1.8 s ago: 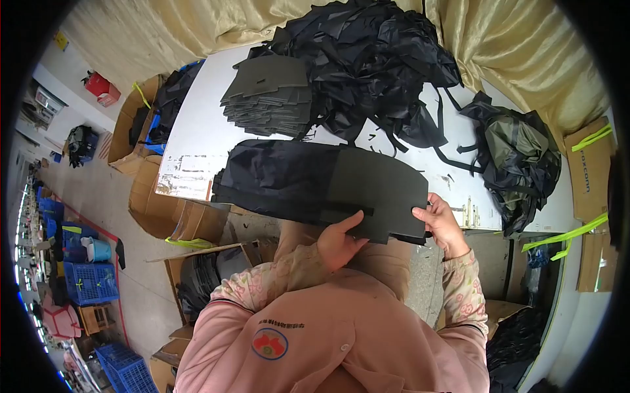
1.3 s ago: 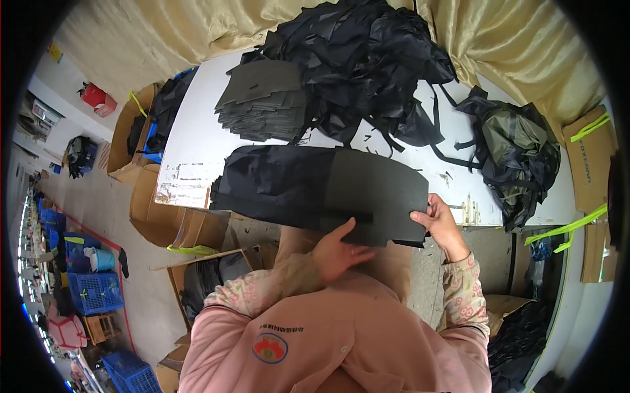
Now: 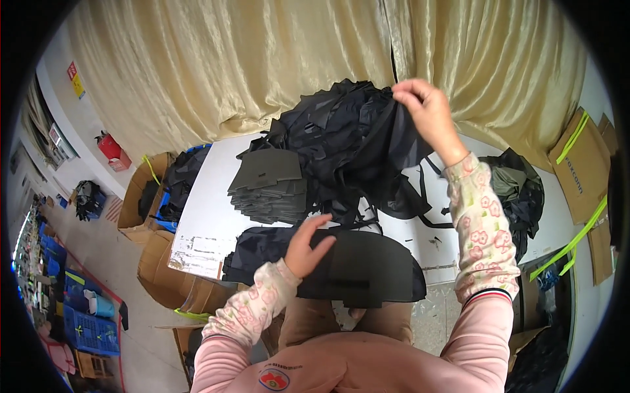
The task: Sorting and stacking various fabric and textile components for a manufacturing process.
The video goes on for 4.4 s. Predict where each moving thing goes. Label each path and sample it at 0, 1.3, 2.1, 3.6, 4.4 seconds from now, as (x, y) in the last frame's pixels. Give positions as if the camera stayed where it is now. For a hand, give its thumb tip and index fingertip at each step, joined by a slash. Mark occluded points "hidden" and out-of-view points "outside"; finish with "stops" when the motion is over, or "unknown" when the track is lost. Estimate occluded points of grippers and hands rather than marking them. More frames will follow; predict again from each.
dark gray foam panel: (266, 168) (266, 168) (266, 168) (269, 174) (306, 223)
long black fabric piece with strap: (384, 152) (327, 253) (321, 266) (306, 260) (306, 260)
left hand: (333, 242)/(329, 219) (226, 257)/(228, 248) (241, 278)/(245, 272) (263, 173)/(264, 161) (296, 243)/(301, 216)
right hand: (401, 95)/(399, 91) (426, 253)/(419, 232) (372, 322)/(357, 290) (325, 236)/(323, 239) (325, 227)/(325, 229)

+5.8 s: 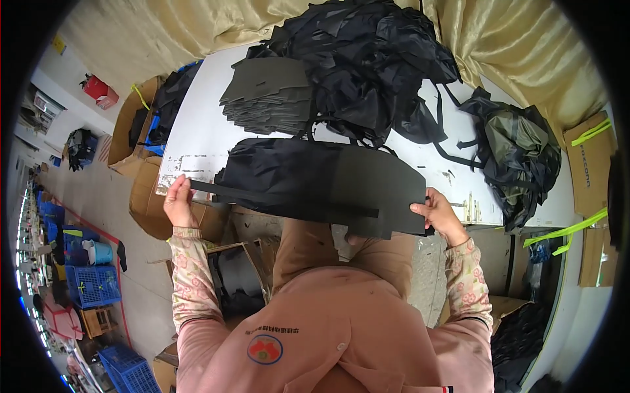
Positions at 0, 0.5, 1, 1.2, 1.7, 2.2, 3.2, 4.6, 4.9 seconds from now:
long black fabric piece with strap: hidden hidden hidden hidden hidden (364, 106) (372, 77) (434, 77) (348, 105)
left hand: (186, 181)/(183, 175) (348, 220)/(367, 228) (363, 215)/(369, 209) (362, 215)/(370, 208) (361, 269)/(375, 249) (351, 190)/(355, 172) (334, 77)/(331, 74) (331, 120)/(330, 111) (245, 122)/(237, 117)
right hand: (413, 205)/(417, 199) (422, 196)/(419, 189) (412, 205)/(415, 191) (411, 202)/(417, 189) (423, 184)/(429, 177) (374, 99)/(378, 103) (432, 78)/(422, 72) unknown

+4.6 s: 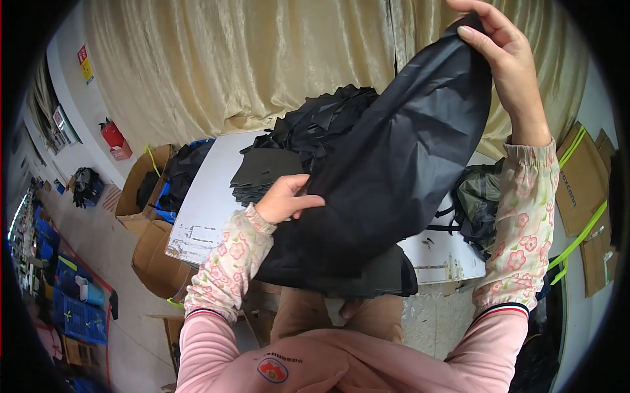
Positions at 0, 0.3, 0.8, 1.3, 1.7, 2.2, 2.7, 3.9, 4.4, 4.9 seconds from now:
dark gray foam panel: (268, 165) (268, 165) (268, 165) (268, 165) (268, 165) (268, 165) (278, 165) (335, 202) (316, 219) (364, 260)
long black fabric piece with strap: (394, 167) (337, 193) (324, 257) (313, 256) (303, 259) stops
left hand: (324, 204)/(324, 197) (256, 202)/(251, 198) (238, 265)/(241, 256) (247, 276)/(247, 264) (223, 255)/(225, 249) (277, 193)/(273, 175) (266, 194)/(270, 176) (289, 230)/(300, 207) (265, 245)/(266, 203) (197, 243)/(194, 236)
right hand: (479, 39)/(470, 16) (470, 141)/(464, 114) (415, 280)/(407, 273) (368, 296)/(360, 263) (365, 304)/(355, 270) (293, 241)/(289, 235) (306, 234)/(305, 234) (306, 220)/(306, 218) (368, 235)/(362, 228) (400, 273)/(400, 270)

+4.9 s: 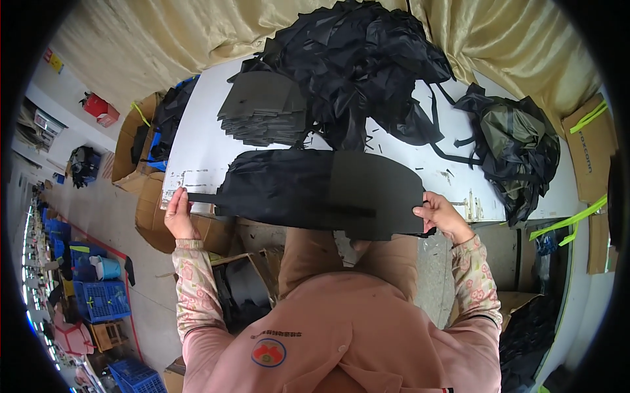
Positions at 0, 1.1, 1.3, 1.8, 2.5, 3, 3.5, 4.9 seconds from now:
dark gray foam panel: (375, 195) (371, 195) (371, 194) (358, 202) stops
long black fabric piece with strap: hidden hidden hidden (345, 118) (317, 90) (329, 90) (336, 99) (338, 86)
left hand: (186, 194)/(183, 187) (363, 222)/(369, 212) (362, 221)/(369, 214) (370, 266)/(387, 236) (315, 142)/(323, 132) (320, 132)/(343, 147) (330, 131)/(340, 140) (301, 136)/(292, 128)
right hand: (416, 210)/(416, 206) (415, 211)/(417, 204) (416, 212)/(419, 206) (425, 178)/(429, 172) (344, 89)/(340, 79) (369, 101)/(369, 78) (375, 118)/(378, 93) (501, 2)/outside

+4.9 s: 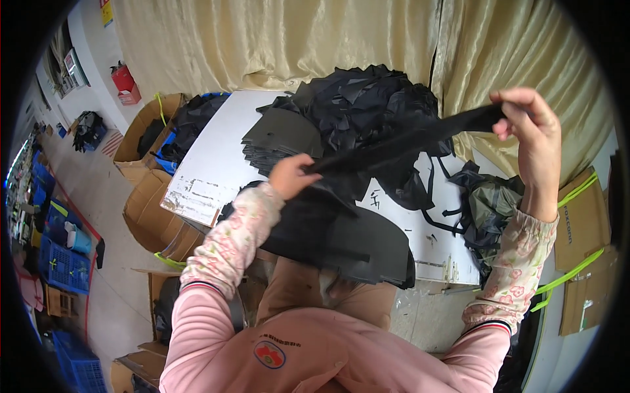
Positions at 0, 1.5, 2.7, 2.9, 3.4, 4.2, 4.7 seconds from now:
dark gray foam panel: (282, 131) (282, 131) (282, 131) (287, 134) (289, 126) (362, 176) (338, 178)
long black fabric piece with strap: (384, 152) (306, 228) stops
left hand: (318, 180)/(312, 171) (283, 213)/(293, 205) (278, 163)/(276, 138) (271, 160)/(271, 135) (276, 145)/(273, 133) (306, 204)/(325, 178) (279, 195)/(289, 154)
right hand: (506, 106)/(499, 98) (339, 248)/(337, 221) (325, 212)/(319, 202) (319, 218)/(316, 216) (315, 214)/(314, 215) (327, 195)/(329, 186) (384, 209)/(376, 196)

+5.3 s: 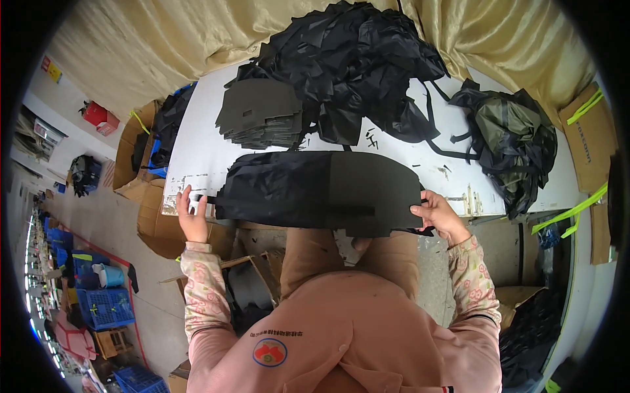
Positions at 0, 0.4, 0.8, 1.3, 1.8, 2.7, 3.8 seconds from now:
dark gray foam panel: (374, 194) (375, 188) (372, 187) (375, 189) (375, 189) (375, 189) (244, 257)
long black fabric piece with strap: (310, 190) (310, 190) (310, 190) (310, 190) (310, 190) (310, 190) (225, 271)
stack of black fabric pieces and foam panels: (324, 196) (324, 196) (324, 196) (324, 196) (324, 196) (308, 198) (229, 268)
left hand: (202, 199)/(192, 190) (351, 230)/(374, 237) (363, 214)/(369, 204) (366, 277)/(378, 280) (366, 242)/(378, 206) (370, 268)/(377, 244) (212, 293)/(213, 284)
right hand: (413, 208)/(414, 201) (420, 198)/(417, 192) (415, 204)/(417, 196) (427, 196)/(428, 191) (428, 186)/(427, 199) (422, 195)/(417, 190) (272, 248)/(266, 200)

